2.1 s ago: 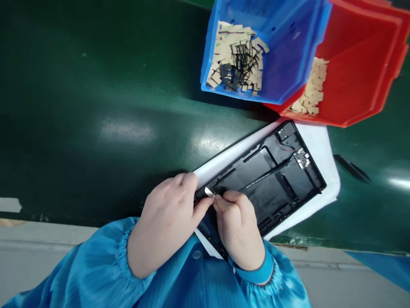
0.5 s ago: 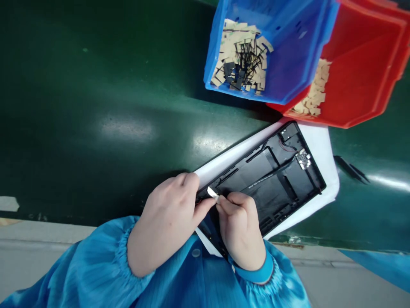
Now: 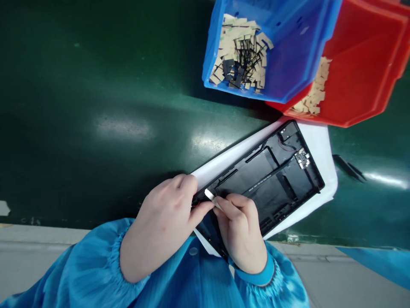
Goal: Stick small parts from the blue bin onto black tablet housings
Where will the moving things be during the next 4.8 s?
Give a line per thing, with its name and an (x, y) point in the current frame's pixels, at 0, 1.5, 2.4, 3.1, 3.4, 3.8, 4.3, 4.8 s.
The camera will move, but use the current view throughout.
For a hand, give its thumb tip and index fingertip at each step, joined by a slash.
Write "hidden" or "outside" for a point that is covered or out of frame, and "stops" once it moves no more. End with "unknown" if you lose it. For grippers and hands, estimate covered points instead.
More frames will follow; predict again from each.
right hand: (218, 208)/(214, 194) (219, 206)/(214, 203) (217, 202)/(215, 205) (217, 199)/(219, 207) (215, 199)/(219, 208) (218, 199)/(220, 208) (216, 204)/(208, 201) (217, 202)/(209, 199)

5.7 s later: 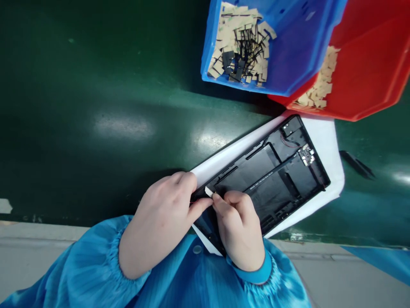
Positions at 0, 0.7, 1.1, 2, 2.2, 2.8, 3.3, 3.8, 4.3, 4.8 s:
right hand: (217, 198)/(217, 205) (217, 199)/(210, 196) stops

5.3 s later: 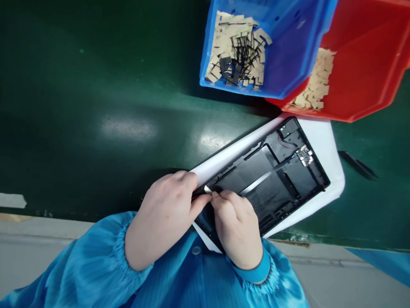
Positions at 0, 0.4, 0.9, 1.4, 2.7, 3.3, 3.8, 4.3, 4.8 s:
small beige-backed adhesive part: (208, 189) (210, 189) (318, 251) (268, 235) (209, 193) stops
left hand: (201, 191)/(191, 197) (203, 191)/(191, 197) (183, 204)/(180, 199) (190, 199)/(184, 198) (200, 197)/(191, 196) (203, 194)/(191, 195) stops
right hand: (214, 200)/(208, 197) (217, 198)/(209, 193) (302, 243)/(298, 232) (252, 218)/(243, 210) (215, 203)/(213, 200) (216, 201)/(213, 198) (214, 201)/(212, 199) (213, 199)/(211, 200) (216, 201)/(212, 200)

